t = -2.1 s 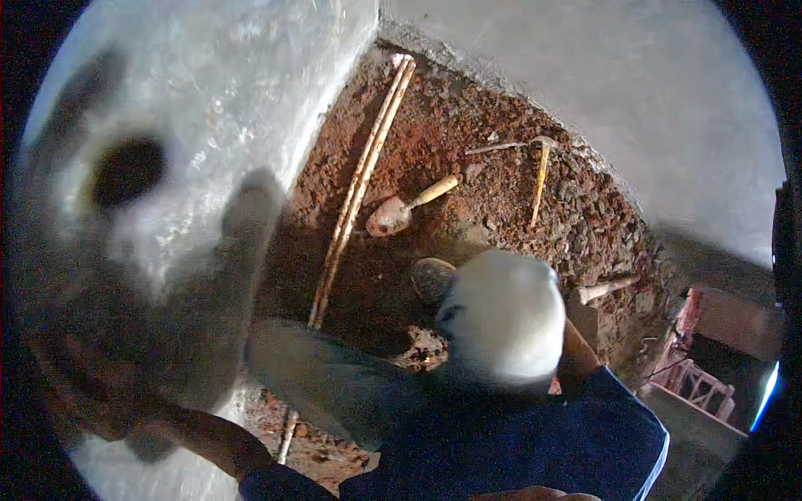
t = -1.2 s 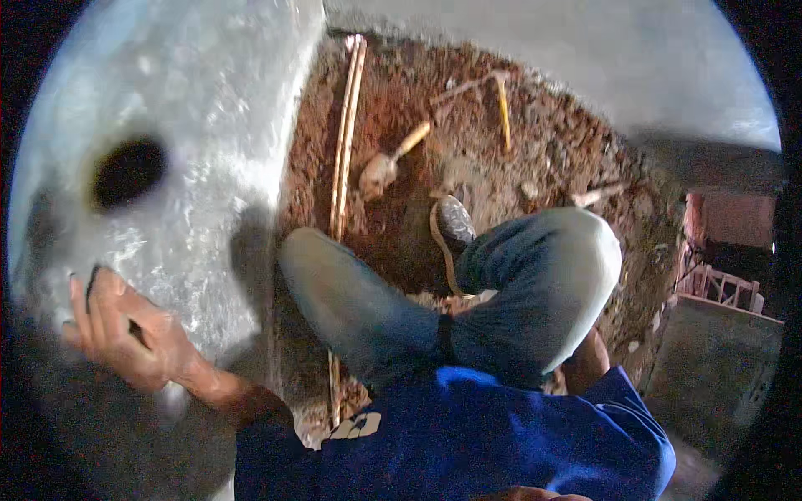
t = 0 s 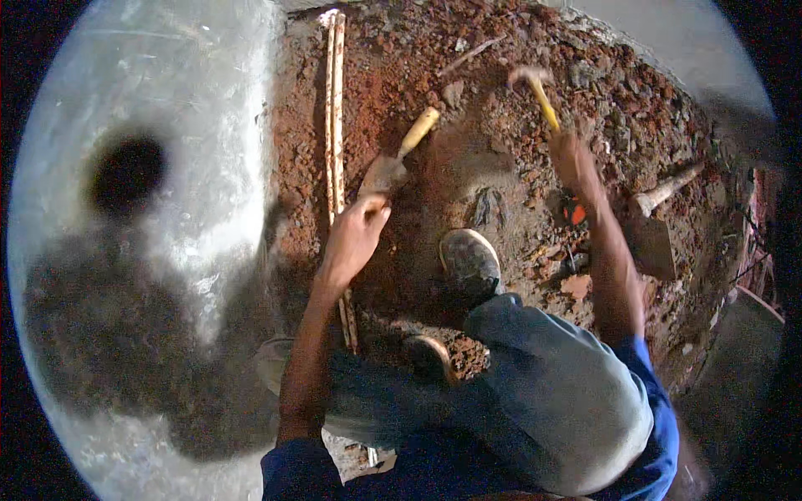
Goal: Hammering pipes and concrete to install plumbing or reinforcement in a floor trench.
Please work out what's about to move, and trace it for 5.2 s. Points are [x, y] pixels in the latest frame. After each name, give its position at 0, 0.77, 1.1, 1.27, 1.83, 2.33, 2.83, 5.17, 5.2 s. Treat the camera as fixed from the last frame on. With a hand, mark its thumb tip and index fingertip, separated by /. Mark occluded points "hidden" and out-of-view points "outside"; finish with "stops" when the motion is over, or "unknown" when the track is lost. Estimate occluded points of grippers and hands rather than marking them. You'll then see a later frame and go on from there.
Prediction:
claw hammer with yellow handle: [546, 110] [547, 195] [554, 198] [520, 188] [524, 174] [517, 168] [420, 211] [316, 160] [322, 154]
flat steel chisel: [471, 54] [490, 64] [512, 77] [460, 59] [318, 208] [288, 253] [318, 250] outside outside
left hand: [368, 214]/[365, 206] [481, 71]/[469, 57] [484, 78]/[476, 66] [444, 68]/[433, 50] [325, 211]/[337, 215] [302, 247]/[313, 243] [326, 245]/[335, 244] unknown
right hand: [539, 139]/[544, 132] [555, 248]/[554, 255] [561, 245]/[548, 251] [535, 230]/[528, 231] [518, 189]/[517, 192] [514, 172]/[509, 178] [449, 217]/[439, 217] [320, 155]/[325, 166] [327, 149]/[334, 161]

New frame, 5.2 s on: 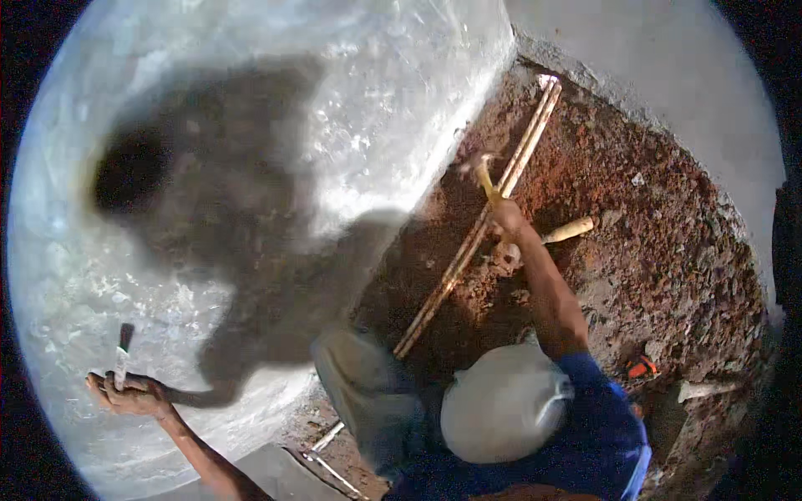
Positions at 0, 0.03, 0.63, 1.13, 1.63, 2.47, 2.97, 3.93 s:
claw hammer with yellow handle: [490, 190] [499, 190] [484, 199] [551, 104] [651, 116] [503, 133] [524, 109] [674, 123]
right hand: [494, 188]/[490, 199] [504, 189]/[501, 200] [493, 204]/[489, 210] [564, 120]/[558, 116] [605, 114]/[592, 108] [502, 142]/[503, 154] [522, 121]/[529, 120] [637, 120]/[615, 112]

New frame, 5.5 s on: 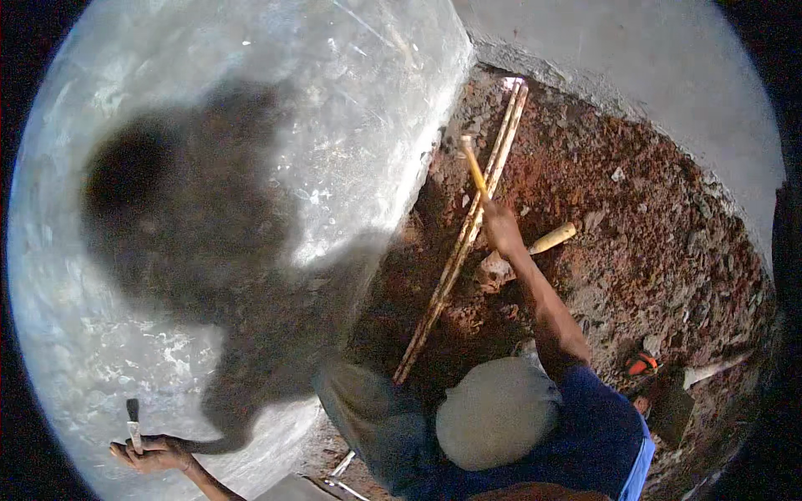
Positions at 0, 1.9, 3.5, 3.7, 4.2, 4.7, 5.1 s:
claw hammer with yellow handle: [477, 178] [485, 200] [445, 359] [468, 364] [598, 462] [523, 424] [438, 362]
flat steel chisel: [135, 431] [133, 445] hidden [326, 395] [382, 337] [374, 335] [362, 338]
left hand: [133, 444]/[132, 445] [133, 450]/[124, 455] [180, 410]/[172, 407] [303, 396]/[293, 382] [380, 331]/[391, 347] [371, 324]/[370, 333] [354, 332]/[358, 333]
right hand: [484, 195]/[487, 216] [493, 223]/[492, 213] [466, 372]/[480, 365] [492, 377]/[503, 369] [542, 453]/[550, 437] [496, 421]/[503, 407] [438, 382]/[449, 363]

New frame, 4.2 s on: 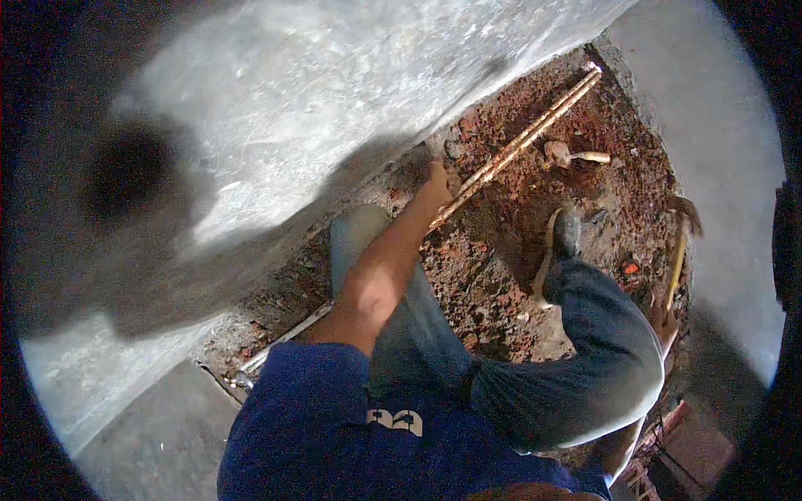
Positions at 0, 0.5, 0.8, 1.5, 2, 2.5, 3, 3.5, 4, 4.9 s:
claw hammer with yellow handle: [677, 263] [611, 248] [502, 200] [621, 175] [617, 170] [616, 180] [610, 183] [552, 202] [554, 214] [555, 209]
flat steel chisel: [439, 160] [437, 152] [429, 148] [427, 150] [437, 141] [432, 141] [434, 141] [442, 136] [474, 155] [463, 170]
left hand: [435, 155]/[449, 172] [435, 141]/[443, 145] [420, 138]/[432, 138] [422, 140]/[430, 142] [435, 130]/[441, 135] [431, 132]/[434, 135] [425, 132]/[431, 131] [435, 130]/[442, 126] [458, 155]/[475, 149] [462, 169]/[483, 176]
right hand: [625, 276]/[622, 269] [583, 248]/[582, 240] [500, 219]/[502, 209] [572, 162]/[574, 170] [561, 181]/[565, 165] [554, 188]/[558, 171] [535, 179]/[534, 166] [542, 221]/[542, 217] [545, 235]/[552, 247] [543, 227]/[552, 242]

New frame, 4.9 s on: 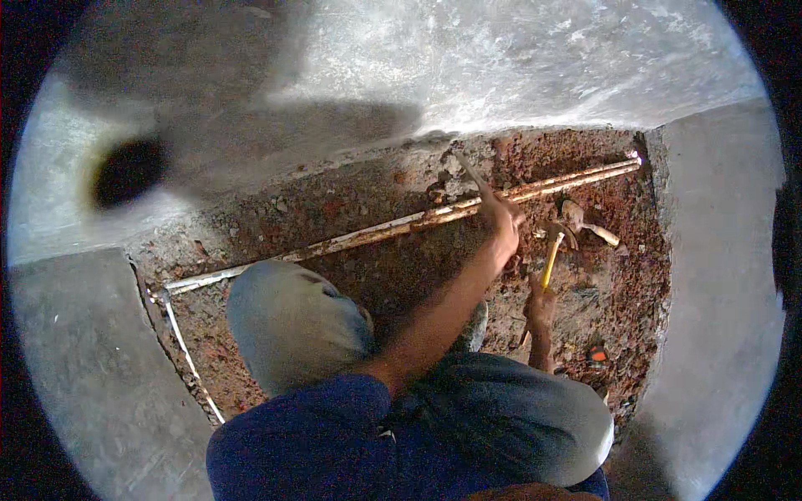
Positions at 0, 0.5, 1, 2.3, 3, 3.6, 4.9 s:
claw hammer with yellow handle: [550, 266] [583, 282] [584, 289] [523, 236] [579, 254] [535, 213] [537, 272]
flat steel chisel: [480, 184] [459, 170] [449, 156] [456, 176] [450, 149] [465, 149] [451, 188]
left hand: [479, 183]/[497, 199] [449, 152]/[456, 163] [453, 144]/[456, 149] [444, 169]/[461, 177] [452, 135]/[456, 136] [447, 138]/[455, 136] [446, 183]/[460, 191]
right hand: [532, 278]/[534, 297] [554, 263]/[551, 264] [528, 245]/[526, 230] [507, 252]/[512, 248] [549, 245]/[545, 242] [524, 217]/[522, 211] [520, 282]/[518, 298]

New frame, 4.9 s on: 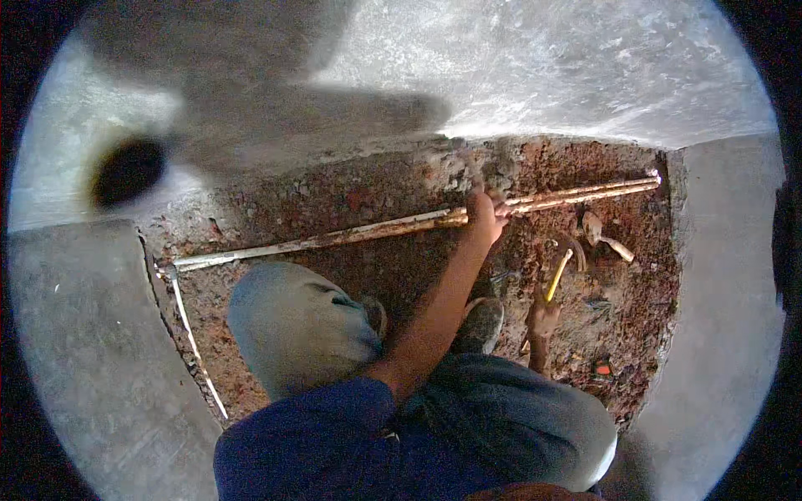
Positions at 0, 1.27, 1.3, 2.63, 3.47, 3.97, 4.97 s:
claw hammer with yellow handle: [555, 281] [493, 178] [498, 185] [594, 266] [503, 213] [533, 208] [538, 213]
flat steel chisel: [480, 188] [402, 181] [412, 186] [450, 172] [436, 149] [467, 147] [463, 152]
left hand: [476, 182]/[489, 192] [397, 172]/[409, 166] [398, 176]/[410, 170] [444, 159]/[449, 167] [439, 140]/[444, 145] [466, 140]/[467, 144] [449, 127]/[455, 132]
right hand: [537, 290]/[533, 305] [507, 194]/[508, 191] [506, 196]/[505, 191] [555, 247]/[560, 235] [514, 232]/[519, 217] [535, 236]/[542, 222] [529, 229]/[532, 211]

